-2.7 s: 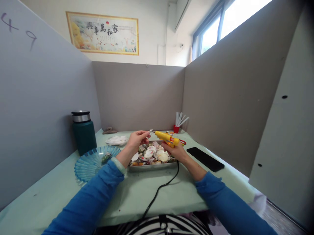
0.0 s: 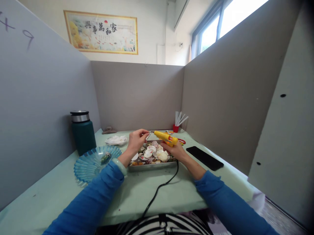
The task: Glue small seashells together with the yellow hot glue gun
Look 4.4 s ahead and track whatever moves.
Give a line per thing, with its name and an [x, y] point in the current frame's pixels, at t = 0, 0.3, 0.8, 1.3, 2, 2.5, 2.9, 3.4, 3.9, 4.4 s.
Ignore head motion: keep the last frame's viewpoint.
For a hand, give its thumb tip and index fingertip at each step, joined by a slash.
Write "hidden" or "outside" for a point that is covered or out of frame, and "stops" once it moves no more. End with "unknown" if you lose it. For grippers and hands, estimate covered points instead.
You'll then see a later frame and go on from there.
right hand: [161, 144]/[162, 145] [161, 144]/[162, 145] [161, 144]/[162, 145] [161, 144]/[162, 145] [167, 142]/[166, 141] [170, 139]/[170, 140] [172, 143]/[171, 142] [165, 139]/[170, 142] [166, 144]/[170, 142] [174, 140]/[173, 141]

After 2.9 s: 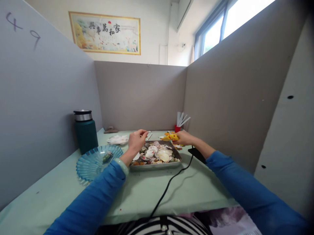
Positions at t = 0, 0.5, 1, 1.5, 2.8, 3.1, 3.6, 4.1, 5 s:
yellow hot glue gun: [171, 137] [169, 136] [170, 136] [170, 142] [174, 148] [175, 138] [166, 135] stops
right hand: [174, 144]/[173, 142] [167, 139]/[172, 143] [168, 144]/[172, 143] [176, 141]/[175, 141] [178, 142]/[178, 144] [176, 144]/[174, 142] [161, 143]/[162, 143] stops

